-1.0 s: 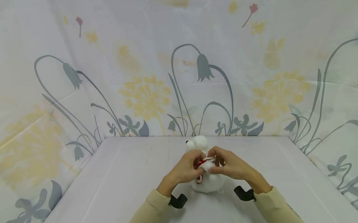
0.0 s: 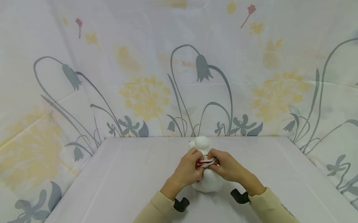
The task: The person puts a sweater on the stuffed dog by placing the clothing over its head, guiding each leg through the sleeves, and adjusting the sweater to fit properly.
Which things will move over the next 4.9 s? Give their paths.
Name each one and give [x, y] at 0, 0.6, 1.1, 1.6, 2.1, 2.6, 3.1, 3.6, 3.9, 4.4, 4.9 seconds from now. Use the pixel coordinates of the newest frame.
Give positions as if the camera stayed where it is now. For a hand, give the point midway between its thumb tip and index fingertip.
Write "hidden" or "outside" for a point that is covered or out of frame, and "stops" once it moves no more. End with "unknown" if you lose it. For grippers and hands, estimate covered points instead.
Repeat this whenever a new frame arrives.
white stuffed dog: [208, 168] [207, 169] [210, 170] [211, 170] [212, 170] [212, 170] [212, 171] stops
red and white striped sweater: [205, 163] [203, 162] [205, 163] [207, 162] [211, 162] [210, 161] [209, 162] [210, 169] [206, 170] [206, 171] [204, 172]
left hand: [203, 164] [202, 160] [204, 160] [206, 161] [207, 168] [209, 165] [209, 160] [207, 162] [205, 162] [205, 161] [205, 158]
right hand: [211, 163] [211, 161] [213, 157] [213, 159] [218, 153] [214, 156] [214, 157] [215, 153] [211, 156] [211, 156] [209, 158]

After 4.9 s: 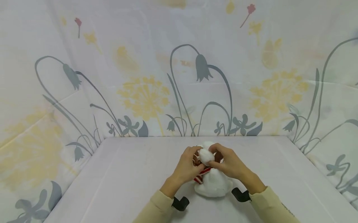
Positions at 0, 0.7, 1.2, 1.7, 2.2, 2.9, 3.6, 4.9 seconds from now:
white stuffed dog: [213, 173] [205, 171] [203, 170] [200, 165] [194, 160] [188, 159] [185, 159] [183, 159]
red and white striped sweater: [204, 172] [201, 163] [200, 163] [199, 161] [192, 157] [189, 158] [186, 159] [184, 164]
left hand: [204, 157] [193, 157] [194, 158] [194, 158] [184, 157] [186, 164] [179, 165] [175, 174]
right hand: [209, 158] [210, 162] [209, 162] [206, 159] [199, 160] [193, 160] [193, 165] [197, 173]

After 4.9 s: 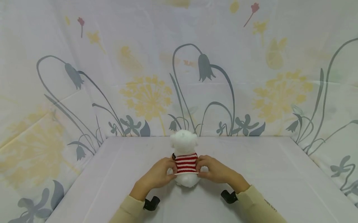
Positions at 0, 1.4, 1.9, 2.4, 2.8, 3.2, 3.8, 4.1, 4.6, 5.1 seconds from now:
white stuffed dog: [186, 159] [185, 159] [185, 159] [191, 156] [192, 156] [192, 156] [195, 155] [198, 152] [199, 152] [202, 150]
red and white striped sweater: [186, 164] [186, 164] [186, 163] [193, 159] [194, 159] [193, 161] [198, 160] [200, 157] stops
left hand: [177, 174] [181, 164] [179, 159] [184, 162] [183, 161] [188, 165] [192, 160] [193, 156] [196, 155] [198, 153]
right hand: [199, 173] [190, 175] [190, 178] [207, 166] [207, 165] [198, 165] [197, 160] [199, 158] [201, 157] [204, 154]

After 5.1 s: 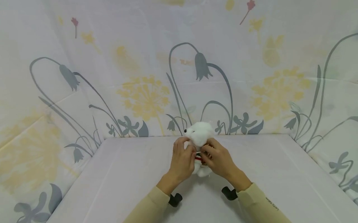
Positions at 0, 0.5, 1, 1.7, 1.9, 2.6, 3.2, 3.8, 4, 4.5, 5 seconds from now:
white stuffed dog: [200, 149] [199, 152] [199, 153] [204, 150] [204, 150] [206, 148] [210, 151] [210, 153] [211, 154] [203, 153] [201, 154]
red and white striped sweater: [199, 157] [199, 160] [198, 160] [201, 160] [201, 160] [206, 160] [209, 165] [210, 168] [211, 168] [203, 166] [202, 167]
left hand: [196, 152] [196, 153] [197, 153] [195, 154] [195, 153] [200, 151] [205, 154] [203, 142] [205, 142] [194, 144] [193, 146]
right hand: [203, 153] [201, 153] [201, 154] [209, 152] [210, 151] [216, 148] [214, 145] [218, 143] [219, 142] [209, 143] [208, 144]

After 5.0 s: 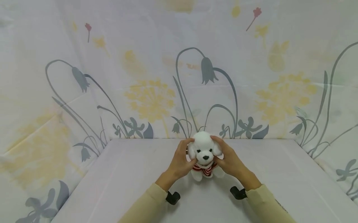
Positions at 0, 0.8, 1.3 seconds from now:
red and white striped sweater: [206, 169] [207, 175] [199, 169]
left hand: [197, 148] [197, 158] [195, 150]
right hand: [213, 147] [216, 155] [206, 147]

